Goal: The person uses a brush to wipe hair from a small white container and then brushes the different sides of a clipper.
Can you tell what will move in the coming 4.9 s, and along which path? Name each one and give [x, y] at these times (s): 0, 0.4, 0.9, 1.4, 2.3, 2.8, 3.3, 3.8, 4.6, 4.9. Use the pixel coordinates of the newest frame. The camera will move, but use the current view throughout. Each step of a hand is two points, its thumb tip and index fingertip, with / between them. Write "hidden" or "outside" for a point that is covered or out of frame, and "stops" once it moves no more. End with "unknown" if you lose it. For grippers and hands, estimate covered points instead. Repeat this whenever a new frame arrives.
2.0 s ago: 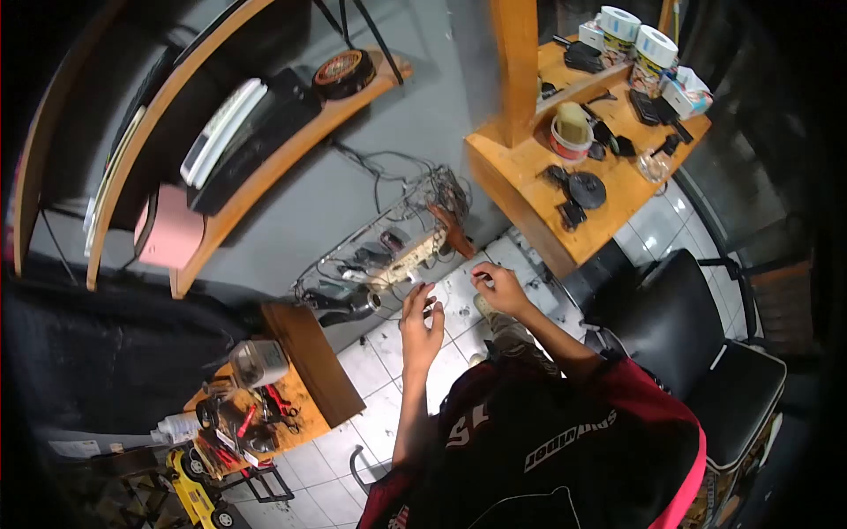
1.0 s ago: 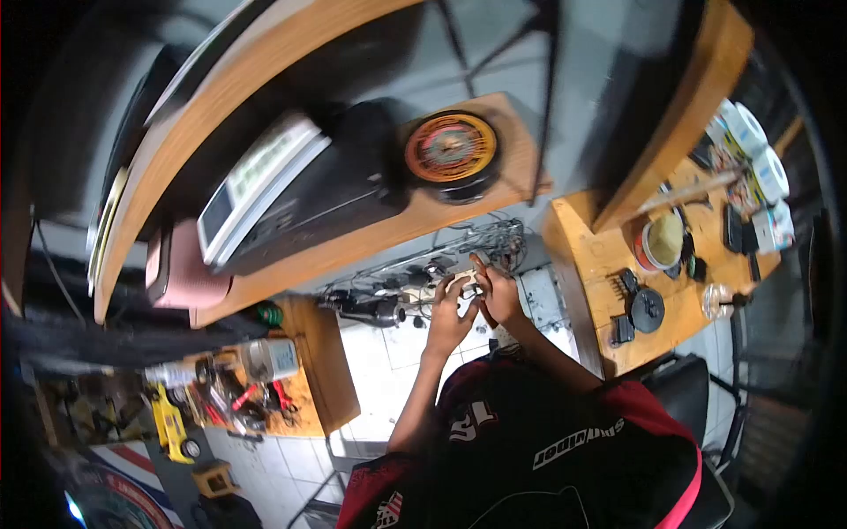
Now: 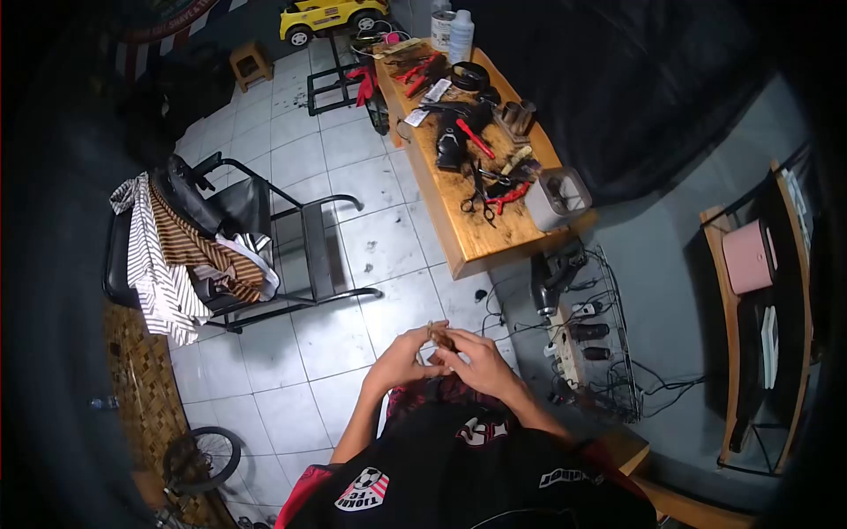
wooden hand brush: [439, 343] [381, 297] [420, 185] [514, 143] [619, 189] [592, 142] [575, 126] [589, 168] [583, 186] [582, 178]
small white square container: [556, 201] [556, 201] [556, 201] [556, 201] [556, 201] [510, 165] [475, 172] [491, 149] stops
clear plastic container lid: [564, 193] [564, 193] [564, 193] [564, 193] [564, 193] [518, 153] [513, 145] [539, 168] [538, 167] [542, 145]
left hand: [445, 370]/[448, 333] [387, 312]/[399, 293] [422, 234]/[438, 199] [496, 175]/[481, 108] [510, 173]/[532, 141] [499, 163]/[517, 116] [478, 170]/[490, 133] [489, 155]/[491, 105] [481, 160]/[493, 117] [480, 162]/[491, 111]
right hand: [443, 354]/[438, 337] [414, 320]/[396, 311] [424, 249]/[424, 243] [512, 206]/[516, 201] [547, 179]/[590, 200] [481, 135]/[551, 143] [485, 142]/[541, 153] [514, 174]/[560, 190] [507, 194]/[552, 205] [528, 190]/[555, 202]

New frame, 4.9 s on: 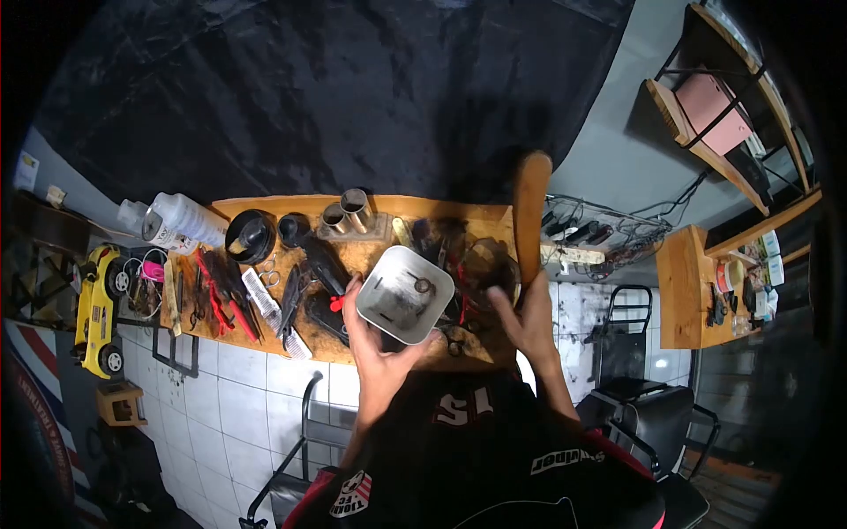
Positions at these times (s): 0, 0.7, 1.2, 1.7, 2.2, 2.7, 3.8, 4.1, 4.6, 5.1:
wooden hand brush: [529, 222] [512, 201] [508, 235] [432, 275] [423, 273] [422, 267] [444, 262] [428, 267] [441, 271] [434, 271]
small white square container: [404, 295] [420, 285] [369, 271] [354, 254] [357, 255] [371, 249] [379, 237] [362, 230] [381, 238] [368, 249]
left hand: [434, 337]/[359, 283] [349, 313]/[399, 281] [374, 297]/[327, 267] [363, 272]/[327, 253] [370, 279]/[326, 250] [359, 260]/[337, 240] [378, 240]/[337, 213] [349, 228]/[320, 213] [380, 236]/[340, 217] [375, 248]/[329, 230]
right hand: [494, 289]/[519, 262] [448, 314]/[469, 256] [491, 300]/[483, 289] [465, 311]/[466, 276] [448, 300]/[439, 260] [443, 293]/[437, 254] [447, 282]/[454, 240] [449, 289]/[451, 250] [443, 290]/[445, 246] [439, 280]/[437, 247]

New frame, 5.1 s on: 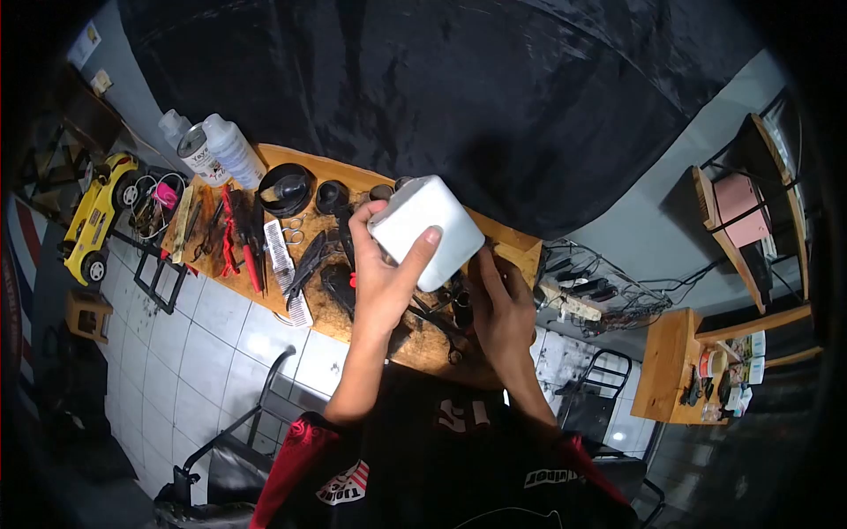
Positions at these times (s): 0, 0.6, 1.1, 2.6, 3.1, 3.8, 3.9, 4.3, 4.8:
small white square container: [426, 233] [451, 242] [454, 240] [489, 243] [484, 247] [478, 253] [475, 252] [460, 245] [448, 239]
left hand: [436, 234]/[390, 204] [455, 249]/[413, 205] [455, 258]/[422, 196] [463, 262]/[465, 209] [454, 263]/[451, 210] [467, 276]/[437, 219] [471, 270]/[436, 216] [432, 247]/[414, 205] [417, 232]/[412, 207]
right hand: [472, 284]/[482, 254] [456, 303]/[465, 279] [456, 313]/[466, 275] [471, 297]/[476, 278] [471, 299]/[475, 271] [466, 304]/[475, 280] [463, 308]/[469, 281] [464, 303]/[472, 273] [456, 302]/[465, 262]

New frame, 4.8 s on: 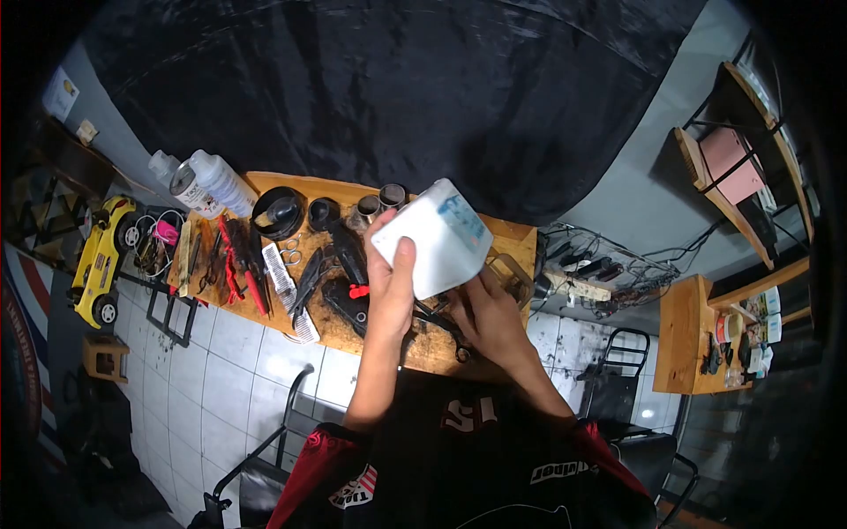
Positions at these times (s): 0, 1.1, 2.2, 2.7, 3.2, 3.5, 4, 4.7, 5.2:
wooden hand brush: hidden [447, 301] [435, 284] [462, 282] [454, 279] [444, 268] [350, 277] [373, 272] [355, 262]
small white square container: [433, 239] [427, 239] [384, 228] [406, 232] [425, 192] [409, 174] [305, 183] [305, 196] [295, 174]
left hand: [400, 236]/[395, 213] [397, 250]/[387, 216] [361, 250]/[358, 219] [390, 251]/[363, 213] [423, 203]/[377, 175] [395, 188]/[352, 163] [272, 206]/[275, 168] [282, 212]/[285, 171] [253, 184]/[288, 146]
right hand: [452, 301]/[455, 260] [435, 309]/[432, 286] [465, 324]/[466, 281] [470, 306]/[489, 293] [467, 300]/[474, 292] [452, 279]/[464, 263] [357, 299]/[370, 284] [363, 286]/[374, 277] [351, 274]/[361, 266]

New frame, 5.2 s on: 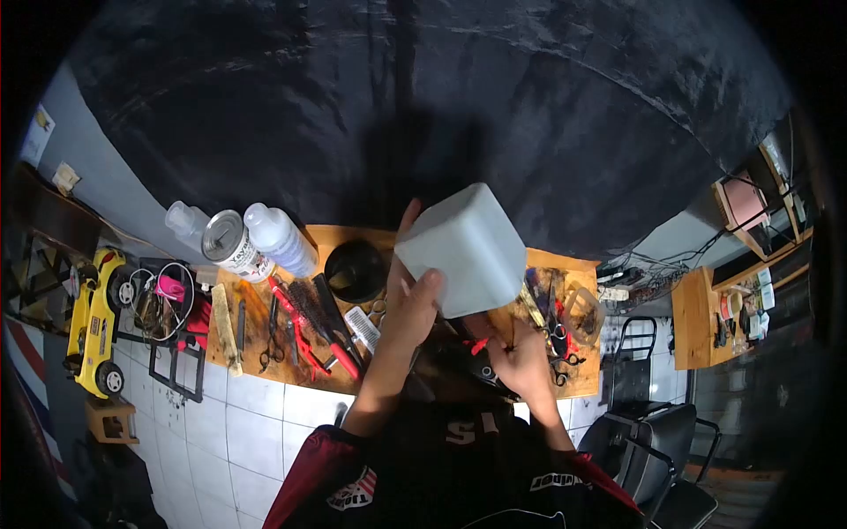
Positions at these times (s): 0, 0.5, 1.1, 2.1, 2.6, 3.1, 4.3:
wooden hand brush: [492, 325] [486, 324] [487, 309] [465, 325] [462, 327] [463, 320] [473, 321]
small white square container: [462, 251] [463, 249] [430, 258] [423, 265] [433, 254] [428, 264] [461, 239]
left hand: [433, 272]/[414, 207] [416, 277]/[398, 212] [363, 300]/[371, 228] [384, 301]/[384, 239] [381, 282]/[380, 237] [390, 292]/[375, 241] [458, 269]/[402, 208]
right hand: [492, 338]/[498, 328] [490, 338]/[490, 328] [488, 330]/[492, 319] [468, 350]/[480, 347] [460, 355]/[471, 349] [469, 348]/[482, 348] [467, 356]/[485, 355]

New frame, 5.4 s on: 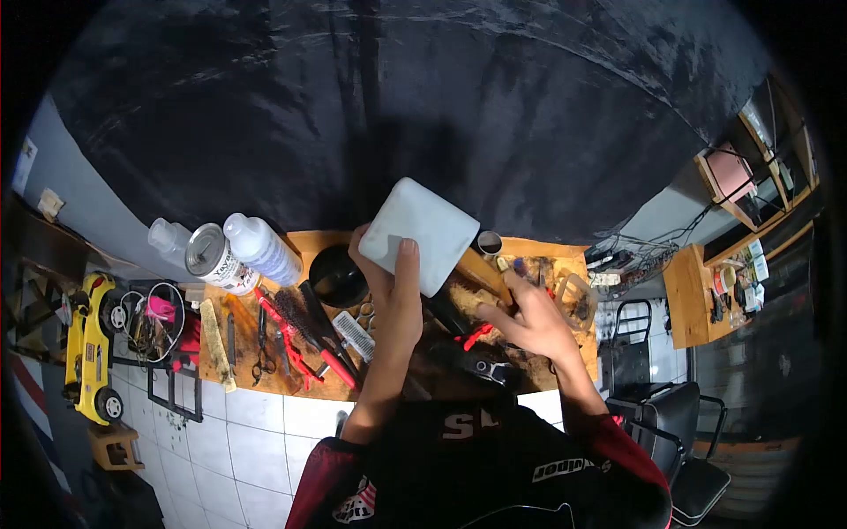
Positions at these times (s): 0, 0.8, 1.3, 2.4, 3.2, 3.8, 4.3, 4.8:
wooden hand brush: [482, 275] [469, 269] [520, 259] [511, 245] [463, 309] [472, 291] [462, 299] [484, 293]
small white square container: [418, 237] [402, 228] [392, 230] [438, 278] [422, 290] [420, 318] [421, 300] [435, 316]
left hand: [400, 240]/[373, 223] [392, 231]/[358, 223] [411, 271]/[356, 230] [457, 335]/[398, 256] [417, 320]/[382, 271] [412, 342]/[384, 280] [424, 331]/[388, 274] [418, 338]/[403, 267]
right hand: [481, 307]/[500, 295] [501, 303]/[507, 291] [540, 314]/[535, 316] [533, 292]/[541, 306] [511, 339]/[512, 356] [516, 323]/[521, 351] [510, 329]/[513, 354] [527, 323]/[534, 354]

